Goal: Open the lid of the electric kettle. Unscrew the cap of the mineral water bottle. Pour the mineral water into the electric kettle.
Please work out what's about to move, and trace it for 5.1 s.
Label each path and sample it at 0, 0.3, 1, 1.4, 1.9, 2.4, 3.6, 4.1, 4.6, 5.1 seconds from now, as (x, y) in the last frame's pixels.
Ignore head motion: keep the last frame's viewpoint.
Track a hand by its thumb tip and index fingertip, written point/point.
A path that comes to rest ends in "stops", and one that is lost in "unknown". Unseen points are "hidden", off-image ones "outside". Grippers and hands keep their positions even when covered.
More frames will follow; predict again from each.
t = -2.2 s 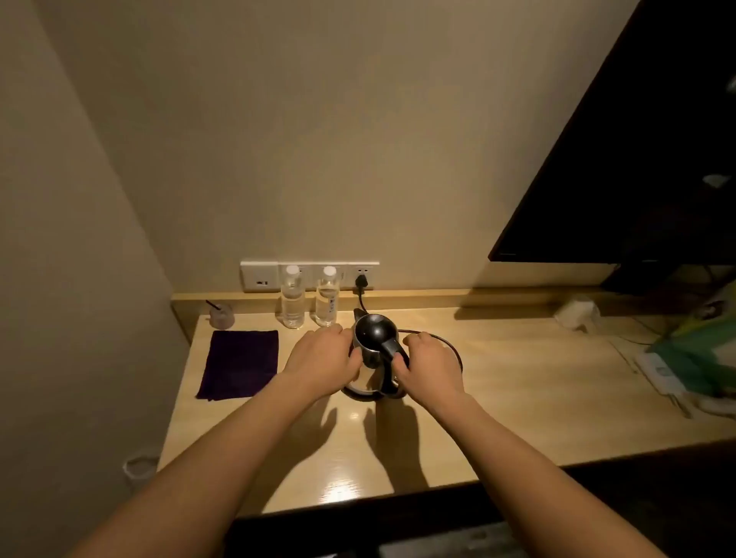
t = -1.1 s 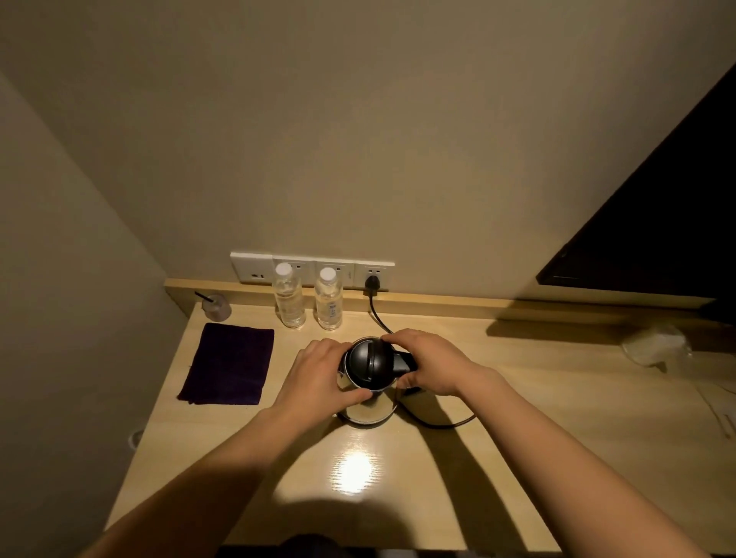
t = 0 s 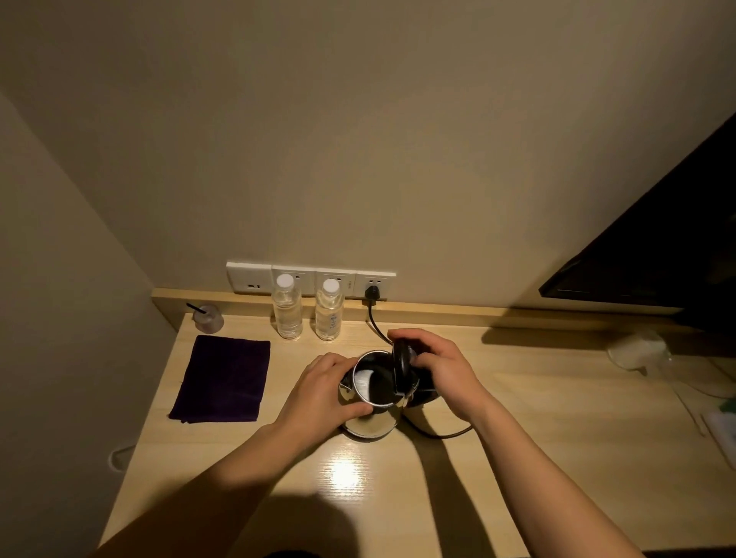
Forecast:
clear plastic water bottle: (287, 309) (287, 309) (287, 309) (290, 311) (286, 333) (275, 357) (272, 373) (281, 368) (286, 366) (275, 367)
white bottle cap: (285, 281) (285, 281) (285, 281) (289, 281) (276, 303) (265, 318) (261, 337) (233, 344) (244, 375) (243, 373)
left hand: (371, 405)/(361, 356) (371, 406)/(360, 356) (307, 321)/(299, 291) (289, 288)/(287, 275) (270, 307)/(277, 294) (268, 320)/(266, 307) (262, 339)/(283, 323) (234, 355)/(229, 339) (246, 387)/(239, 371) (280, 374)/(265, 333)
right hand: (416, 357)/(390, 333) (431, 344)/(419, 329) (373, 336)/(376, 307) (298, 346)/(304, 323) (281, 345)/(291, 309) (246, 351)/(262, 328) (243, 368)/(262, 339) (246, 367)/(267, 341) (244, 364)/(270, 339) (224, 364)/(261, 332)

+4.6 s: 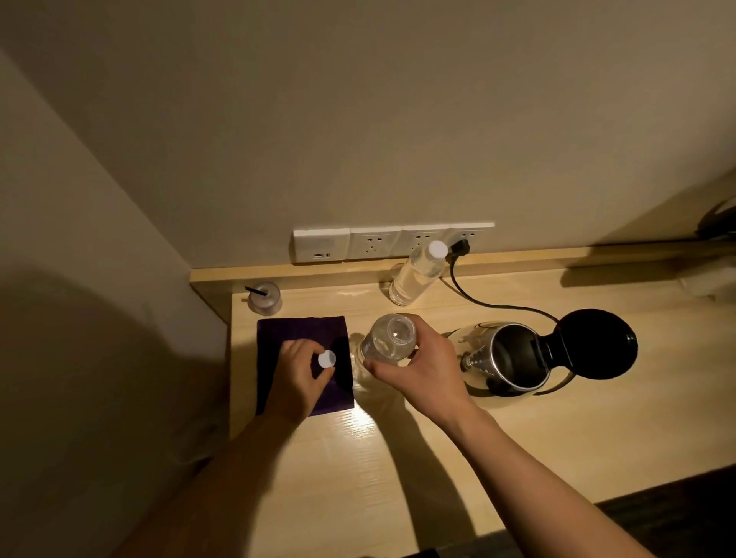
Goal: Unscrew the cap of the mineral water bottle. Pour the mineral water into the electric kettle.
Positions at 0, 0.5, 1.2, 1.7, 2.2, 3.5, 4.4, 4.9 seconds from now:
clear plastic water bottle: (385, 347) (403, 361) (492, 393) (486, 404) (481, 414) (461, 416) (461, 414) (470, 419)
left hand: (332, 372)/(322, 357) (420, 372)/(409, 331) (515, 415)/(507, 368) (506, 418)/(505, 377) (509, 415)/(494, 414) (507, 404)/(470, 408) (513, 408)/(466, 412) (528, 415)/(472, 417)
right hand: (366, 364)/(383, 326) (378, 382)/(401, 329) (520, 441)/(541, 412) (477, 422)/(502, 396) stops

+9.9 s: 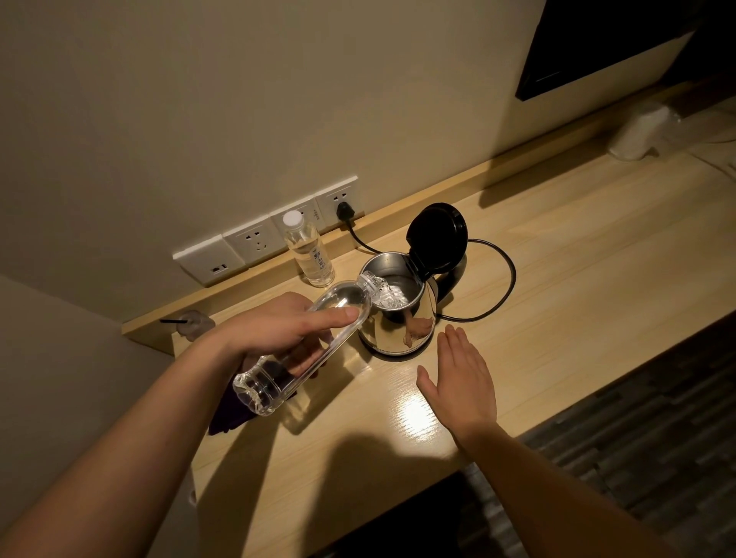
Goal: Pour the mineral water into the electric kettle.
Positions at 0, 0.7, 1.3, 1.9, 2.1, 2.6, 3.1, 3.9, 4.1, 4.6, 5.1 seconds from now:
clear plastic water bottle: (304, 344) (300, 342) (298, 340) (295, 340) (293, 340) (290, 341) (289, 338) (290, 334) (292, 330) (300, 316) (302, 295)
left hand: (351, 312)/(332, 346) (352, 312)/(322, 349) (354, 313)/(320, 352) (349, 313)/(314, 356) (349, 310)/(313, 353) (349, 311)/(308, 353) (347, 312)/(300, 351) (353, 312)/(309, 347) (356, 306)/(307, 342) (370, 298)/(325, 321) (380, 297)/(323, 297)

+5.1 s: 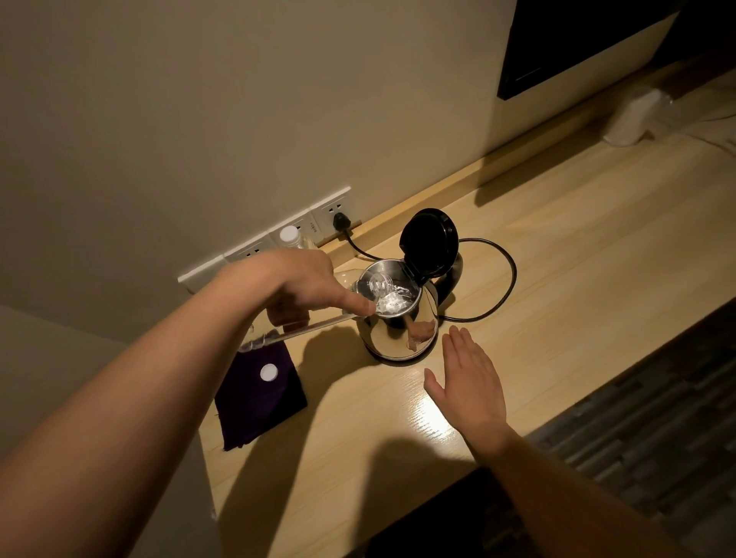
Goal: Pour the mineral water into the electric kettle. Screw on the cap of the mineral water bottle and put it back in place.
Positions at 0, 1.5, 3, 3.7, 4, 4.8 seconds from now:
clear plastic water bottle: (301, 309) (314, 267) (275, 406) (274, 377) (274, 381) (240, 359)
white bottle cap: (269, 372) (269, 372) (269, 372) (272, 371) (252, 366) (201, 325)
left hand: (377, 306)/(322, 309) (371, 304)/(341, 274) (229, 376)/(299, 367) (272, 375)/(266, 361) (258, 375)/(256, 359) (214, 310)/(215, 330)
right hand: (430, 369)/(451, 336) (429, 368)/(450, 335) (255, 391)/(271, 350) (257, 372)/(268, 330) (253, 382)/(265, 339) (226, 368)/(231, 324)

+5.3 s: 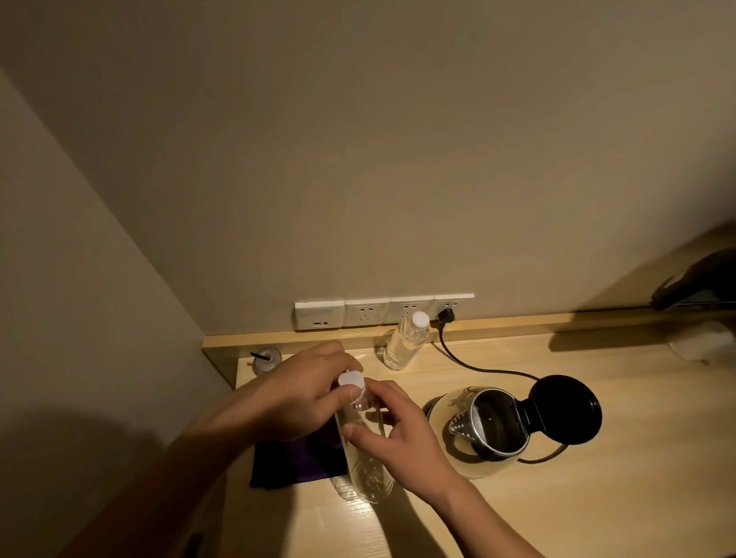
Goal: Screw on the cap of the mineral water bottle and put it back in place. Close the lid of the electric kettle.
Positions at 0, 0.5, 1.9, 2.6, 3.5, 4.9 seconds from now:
clear plastic water bottle: (365, 441) (365, 426) (356, 402) (364, 352) (366, 342) (384, 353)
white bottle cap: (351, 381) (358, 366) (364, 327) (374, 315) (373, 323) (382, 325)
left hand: (360, 383)/(368, 367) (367, 371)/(369, 365) (371, 322)/(384, 308) (373, 369)/(367, 325) (373, 361)/(366, 324) (514, 466)/(494, 387)
right hand: (345, 423)/(350, 378) (348, 406)/(355, 362) (361, 375)/(334, 343) (375, 326)/(370, 288) (374, 333)/(368, 311) (584, 461)/(571, 378)

